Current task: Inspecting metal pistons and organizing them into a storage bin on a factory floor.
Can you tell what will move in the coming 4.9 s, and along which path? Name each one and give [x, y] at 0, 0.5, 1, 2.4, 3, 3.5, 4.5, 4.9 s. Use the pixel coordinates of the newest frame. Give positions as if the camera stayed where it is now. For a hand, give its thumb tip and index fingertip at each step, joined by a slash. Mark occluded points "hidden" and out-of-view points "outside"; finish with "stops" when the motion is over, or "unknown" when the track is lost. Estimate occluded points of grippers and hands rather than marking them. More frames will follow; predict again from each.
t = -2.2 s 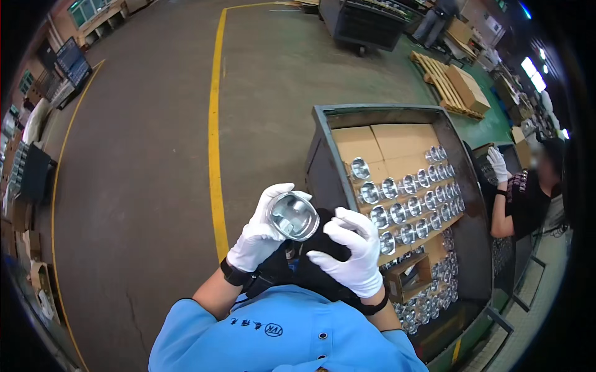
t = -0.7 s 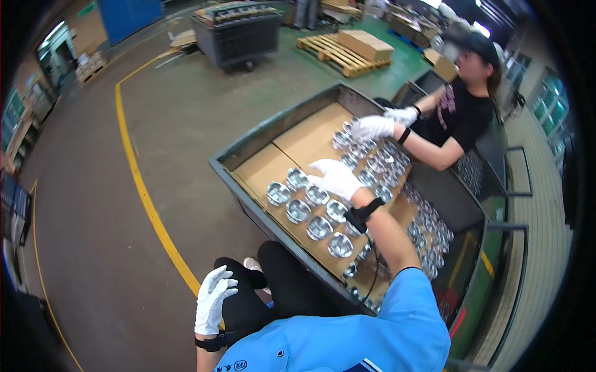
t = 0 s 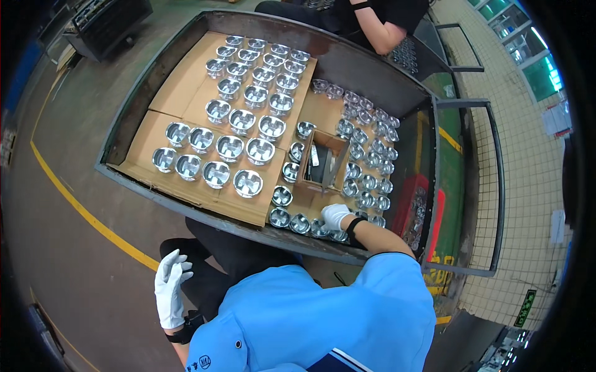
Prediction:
shiny metal piston: [319, 228] [328, 220] [218, 243] [167, 261] [173, 259] [172, 264] [159, 291] [161, 293]
left hand: [178, 265]/[176, 252] [185, 266]/[183, 252] [201, 251]/[218, 228] [176, 282]/[157, 265] [181, 281]/[164, 266] [181, 290]/[147, 248] [180, 297]/[146, 260] [176, 301]/[150, 267]
right hand: [326, 227]/[329, 219] [329, 218]/[332, 213] [225, 231]/[244, 228] [181, 254]/[176, 245] [186, 249]/[182, 243] [183, 254]/[176, 247] [179, 290]/[148, 277] [180, 293]/[152, 275]

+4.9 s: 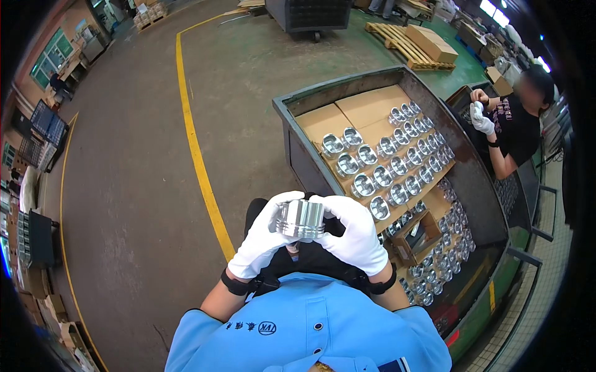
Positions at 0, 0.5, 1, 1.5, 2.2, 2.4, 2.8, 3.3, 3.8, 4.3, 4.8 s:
shiny metal piston: [301, 219] [308, 220] [300, 211] [299, 208] [337, 218] [326, 220] [309, 221] [304, 217] [308, 217] [314, 210] [302, 227]
thin flat metal tool: hidden hidden [418, 227] [421, 227] [427, 228] [368, 234] [344, 234] [393, 183] hidden hidden hidden
left hand: [305, 234]/[298, 196] [305, 234]/[297, 205] [305, 225]/[296, 200] [308, 220]/[294, 200] [339, 231]/[331, 208] [329, 231]/[320, 210] [308, 234]/[301, 211] [304, 227]/[296, 208] [311, 224]/[301, 204] [304, 217]/[297, 183] [298, 236]/[292, 204]
right hand: [314, 232]/[316, 200] [319, 232]/[318, 200] [439, 226]/[439, 227] [410, 226]/[412, 230] [436, 225]/[433, 219] [386, 239]/[381, 225] [360, 237]/[351, 224] [407, 198]/[404, 184] [430, 230]/[434, 223] [325, 219]/[323, 194] [304, 239]/[308, 209]

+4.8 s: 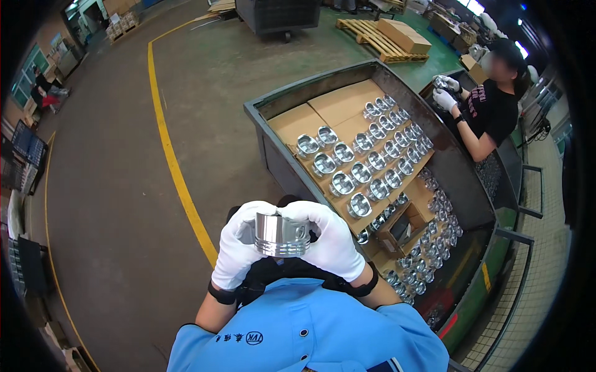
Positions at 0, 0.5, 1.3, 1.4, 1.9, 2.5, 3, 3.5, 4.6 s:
shiny metal piston: [282, 234] [281, 231] [285, 229] [285, 230] [283, 233] [287, 236] [283, 241] [275, 236] [265, 241]
left hand: [279, 243]/[270, 211] [276, 247]/[264, 217] [273, 243]/[266, 205] [275, 245]/[266, 206] [283, 253]/[270, 215] [271, 251]/[274, 224] [279, 261]/[269, 220] [270, 268]/[266, 199] [273, 279]/[256, 212]
right hand: [286, 246]/[287, 215] [289, 245]/[291, 194] [292, 238]/[294, 205] [291, 240]/[292, 206] [285, 245]/[280, 209] [294, 229]/[295, 199] [290, 247]/[291, 212] [286, 236]/[285, 215] [280, 248]/[277, 211]

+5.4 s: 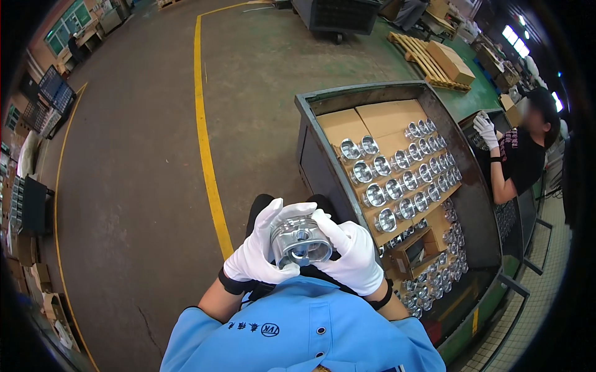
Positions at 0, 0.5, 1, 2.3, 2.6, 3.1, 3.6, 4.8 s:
shiny metal piston: [301, 242] [323, 222] [392, 130] [386, 138] stops
shiny metal piston: hidden hidden hidden [385, 297] [389, 296] [411, 252] [322, 218] [346, 206]
left hand: [297, 270]/[279, 193] [329, 247]/[323, 179] [294, 201]/[293, 187] [309, 232]/[307, 216] [330, 239]/[332, 223] [372, 247]/[375, 232] [331, 247]/[328, 185] [323, 237]/[327, 208]
right hand: [310, 250]/[315, 212] [334, 235]/[326, 193] [386, 132]/[394, 133] [385, 299]/[390, 292] [388, 299]/[396, 295] [408, 262]/[426, 235] [348, 221]/[332, 214] [367, 214]/[353, 211]

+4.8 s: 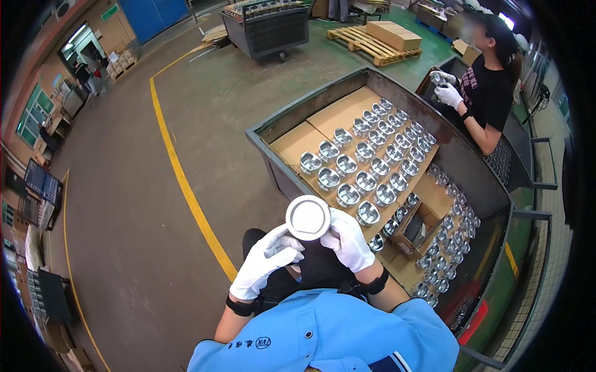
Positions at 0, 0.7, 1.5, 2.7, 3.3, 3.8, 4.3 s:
shiny metal piston: [308, 218] [296, 230] [256, 238] [262, 240] stops
left hand: [293, 252]/[293, 225] [257, 226]/[301, 218] [218, 241]/[256, 208] [289, 261]/[238, 216] [285, 258]/[234, 218] [287, 255]/[240, 214] [283, 267]/[242, 210]
right hand: [330, 218]/[317, 219] [313, 233]/[298, 223] [269, 250]/[262, 205] [282, 247]/[272, 212] [296, 237]/[283, 211] [277, 263]/[277, 208] [271, 254]/[272, 228]

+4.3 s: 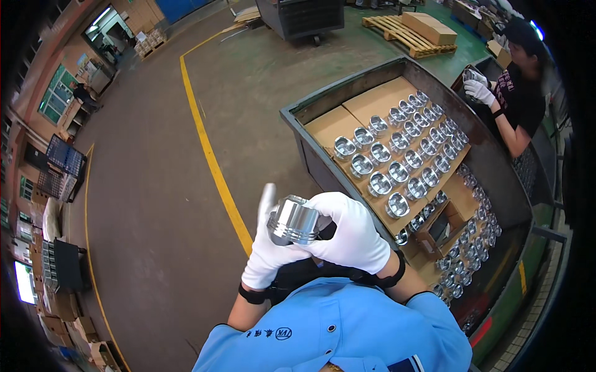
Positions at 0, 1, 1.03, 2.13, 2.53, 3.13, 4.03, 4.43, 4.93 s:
shiny metal piston: [294, 220] [285, 216] [285, 216] [262, 222] [273, 218] [298, 217] [329, 134] [329, 129] [329, 129]
left hand: [311, 251]/[274, 189] [286, 238]/[265, 188] [290, 240]/[264, 188] [238, 234]/[266, 187] [263, 241]/[256, 186] [304, 241]/[299, 190] [272, 224]/[273, 211] [283, 222]/[287, 206] [320, 231]/[324, 216]
right hand: [301, 237]/[306, 209] [300, 232]/[296, 186] [301, 232]/[296, 188] [296, 253]/[301, 199] [306, 249]/[310, 196] [315, 222]/[313, 199] [334, 131]/[337, 132] [344, 118]/[346, 119] [449, 269]/[453, 272]

